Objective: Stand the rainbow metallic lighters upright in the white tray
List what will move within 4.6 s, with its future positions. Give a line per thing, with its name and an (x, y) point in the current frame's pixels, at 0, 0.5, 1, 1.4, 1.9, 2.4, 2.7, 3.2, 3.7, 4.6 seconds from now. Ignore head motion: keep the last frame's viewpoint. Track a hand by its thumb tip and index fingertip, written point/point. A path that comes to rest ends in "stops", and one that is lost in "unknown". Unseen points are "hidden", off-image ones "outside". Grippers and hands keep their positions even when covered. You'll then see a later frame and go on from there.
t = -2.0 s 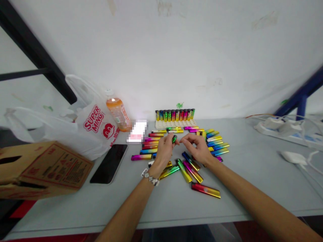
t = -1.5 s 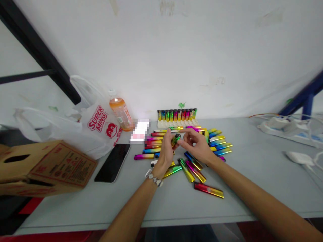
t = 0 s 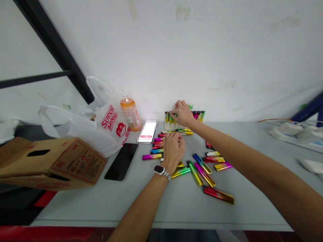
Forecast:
purple-gold metallic lighter: (223, 166) (223, 166) (223, 166) (219, 158) (211, 163) (203, 168) stops
left hand: (180, 139)/(183, 142) (185, 140)/(187, 142) (200, 166)/(197, 152) (201, 151)/(198, 139) (231, 158)/(223, 140) (215, 153)/(210, 139) (213, 153)/(210, 140) (193, 142)/(195, 140) (184, 139)/(187, 138) (187, 131)/(187, 147)
right hand: (171, 114)/(171, 114) (191, 141)/(187, 131) (197, 167)/(191, 152) (201, 148)/(193, 140) (219, 137)/(217, 132) (207, 136)/(205, 132) (206, 137)/(202, 134) (202, 141)/(198, 137) (189, 137)/(194, 140) (195, 134)/(192, 149)

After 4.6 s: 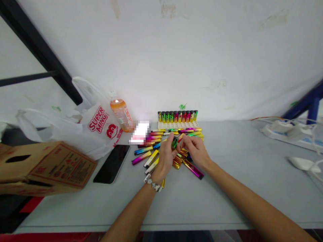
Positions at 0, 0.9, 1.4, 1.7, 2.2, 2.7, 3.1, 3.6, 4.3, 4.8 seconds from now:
green-gold metallic lighter: (174, 143) (174, 144) (173, 143) (173, 143) (161, 119) stops
red-gold metallic lighter: hidden hidden hidden hidden hidden hidden hidden (178, 138) (182, 128) (191, 138)
left hand: (174, 133)/(176, 148) (172, 135)/(174, 150) (171, 133)/(172, 147) (167, 132)/(175, 145) (167, 144)/(169, 146) (171, 147)/(171, 149) (169, 147)/(170, 149) (171, 145)/(171, 148) (174, 131)/(175, 136) (179, 138)/(179, 144)
right hand: (182, 136)/(181, 150) (180, 138)/(179, 152) (177, 141)/(178, 150) (171, 142)/(173, 139) (160, 115)/(160, 114) (157, 115)/(157, 116) (168, 125)/(161, 121) (180, 142)/(178, 138) (180, 132)/(179, 131) (189, 130)/(191, 144)

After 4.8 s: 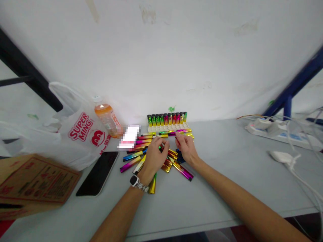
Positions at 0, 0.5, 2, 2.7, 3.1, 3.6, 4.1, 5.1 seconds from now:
red-gold metallic lighter: (178, 141) (183, 141) (187, 131) (188, 118) (188, 118) (187, 117) (185, 119) (185, 119)
left hand: (167, 142)/(167, 148) (168, 142)/(168, 148) (176, 156)/(176, 153) (179, 156)/(178, 151) (178, 153)/(179, 151) (178, 152)/(179, 151) (176, 152)/(178, 150) (166, 139)/(167, 135)
right hand: (176, 133)/(178, 147) (183, 129)/(180, 145) (180, 131)/(181, 130) (188, 116)/(189, 116) (189, 114)/(189, 116) (188, 115)/(186, 116) (182, 129)/(179, 123) (170, 136)/(172, 145)

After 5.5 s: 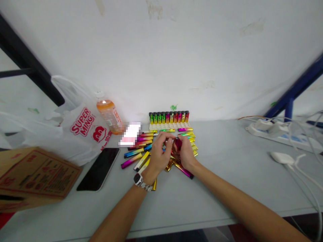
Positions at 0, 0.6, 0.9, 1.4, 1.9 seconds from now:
red-gold metallic lighter: (175, 141) (175, 143) (180, 141) (177, 137) (167, 121)
left hand: (172, 138)/(175, 139) (168, 136)/(169, 136) (168, 136)/(170, 137) (169, 146)/(170, 145) (175, 154)/(171, 147)

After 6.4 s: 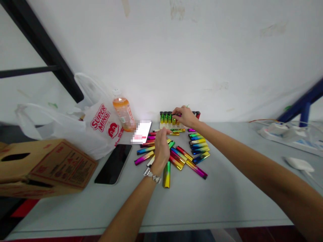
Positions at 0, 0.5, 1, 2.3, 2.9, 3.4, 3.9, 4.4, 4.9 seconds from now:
green-gold metallic lighter: hidden hidden hidden (213, 136) (212, 138) (213, 137) (212, 137) (209, 135) (197, 124)
left hand: (162, 128)/(171, 134) (163, 127)/(173, 134) (160, 127)/(171, 134) (177, 132)/(183, 139) (178, 131)/(184, 140) (174, 130)/(182, 139) (173, 130)/(182, 140) (175, 130)/(181, 140) (176, 130)/(182, 141)
right hand: (174, 116)/(172, 115) (174, 116)/(172, 115) (179, 125)/(173, 120) (197, 126)/(198, 145) (196, 127)/(196, 144) (192, 130)/(190, 136) (188, 135)/(192, 146) (189, 134)/(188, 138) (190, 121)/(190, 118)

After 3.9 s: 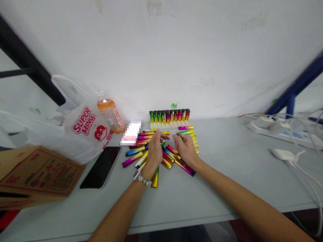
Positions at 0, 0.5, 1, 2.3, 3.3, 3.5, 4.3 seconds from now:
green-gold metallic lighter: (181, 136) (178, 135) (174, 123) (173, 116) stops
purple-gold metallic lighter: (185, 128) (185, 128) hidden (184, 127) (176, 129) (180, 135) (181, 136)
left hand: (157, 130)/(168, 140) (159, 130)/(167, 140) (160, 130)/(168, 141) (169, 134)/(174, 144) (158, 131)/(165, 137) (158, 131)/(167, 138) (160, 131)/(168, 140)
right hand: (172, 134)/(177, 145) (173, 133)/(173, 137) (176, 120)/(177, 116) (186, 127)/(182, 126) (171, 128)/(172, 132) (171, 131)/(176, 141) (173, 133)/(178, 143)

